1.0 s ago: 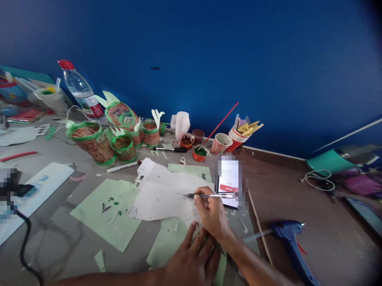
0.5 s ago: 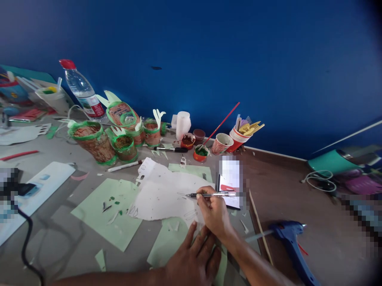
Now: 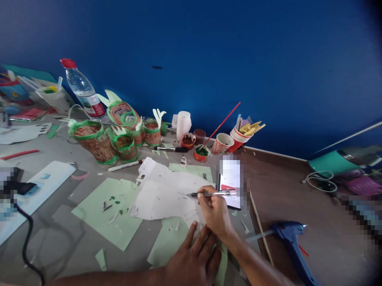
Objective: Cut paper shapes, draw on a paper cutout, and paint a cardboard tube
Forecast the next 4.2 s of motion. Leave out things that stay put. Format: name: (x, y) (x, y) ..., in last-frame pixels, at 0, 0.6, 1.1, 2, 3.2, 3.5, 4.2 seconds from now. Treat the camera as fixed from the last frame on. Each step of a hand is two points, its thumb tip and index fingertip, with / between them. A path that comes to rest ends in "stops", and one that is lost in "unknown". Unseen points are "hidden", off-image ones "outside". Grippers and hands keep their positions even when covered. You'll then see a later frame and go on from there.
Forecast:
left hand: (216, 266)/(221, 249) (216, 266)/(221, 249) (218, 267)/(222, 249) (218, 277)/(221, 249) outside/(222, 250) outside/(221, 250) outside/(221, 249)
right hand: (199, 194)/(197, 195) (199, 193)/(197, 195) (199, 193)/(197, 194) (202, 191)/(199, 187) (198, 193)/(194, 188) (198, 193)/(195, 190) (199, 193)/(195, 187)

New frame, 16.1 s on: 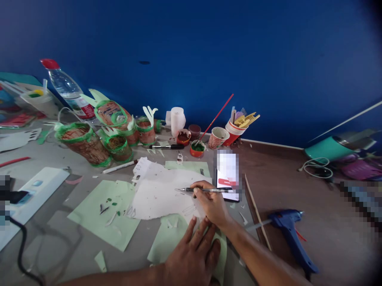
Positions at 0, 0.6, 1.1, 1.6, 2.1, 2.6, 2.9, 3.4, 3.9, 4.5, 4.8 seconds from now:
clear pen with black grip: (207, 190) (204, 192) (203, 192) (206, 191) (207, 190) (209, 189) (210, 189) (212, 184) (216, 192) (212, 185) (209, 185)
left hand: (221, 285)/(219, 243) outside/(220, 242) (221, 285)/(220, 242) (219, 285)/(219, 242) outside/(220, 243) outside/(219, 243) (221, 284)/(220, 242) (217, 283)/(219, 242) (212, 273)/(217, 241) (212, 272)/(216, 241) (213, 275)/(217, 242)
right hand: (195, 188)/(190, 190) (191, 191)/(186, 190) (189, 191)/(184, 190) (193, 191)/(188, 193) (194, 189)/(190, 191) (196, 188)/(192, 191) (197, 188)/(193, 191) (202, 181)/(197, 181) (203, 183)/(198, 176) (200, 182)/(195, 188) (199, 184)/(194, 189)

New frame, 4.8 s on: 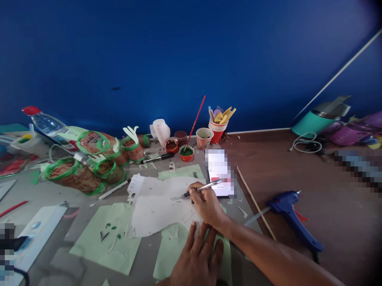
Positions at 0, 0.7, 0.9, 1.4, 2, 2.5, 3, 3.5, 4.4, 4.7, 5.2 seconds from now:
clear pen with black grip: (201, 188) (200, 189) (200, 189) (201, 189) (201, 189) (200, 189) (204, 183) (201, 193) (197, 196) stops
left hand: (223, 280)/(221, 243) outside/(222, 243) outside/(222, 243) outside/(223, 243) outside/(222, 243) outside/(222, 243) outside/(223, 244) outside/(223, 242) stops
right hand: (191, 189)/(188, 195) (189, 190)/(187, 196) (189, 190)/(188, 196) (190, 189)/(188, 196) (190, 189)/(188, 196) (189, 190)/(187, 196) (196, 181)/(192, 187) (188, 193)/(182, 190) (184, 198)/(178, 197) stops

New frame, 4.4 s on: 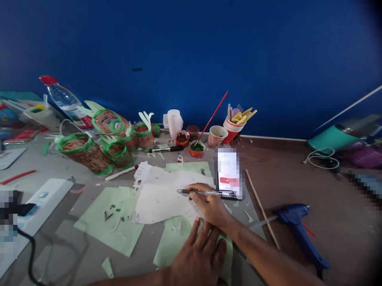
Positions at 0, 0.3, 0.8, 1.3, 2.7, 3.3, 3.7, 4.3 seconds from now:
clear pen with black grip: (205, 192) (205, 192) (206, 191) (210, 187) (220, 197) (212, 192) stops
right hand: (192, 192)/(185, 190) (191, 193)/(185, 190) (193, 190)/(187, 189) (198, 185)/(194, 182) (208, 184)/(201, 176) (201, 186)/(197, 174) (200, 187)/(196, 180) (198, 192)/(192, 185)

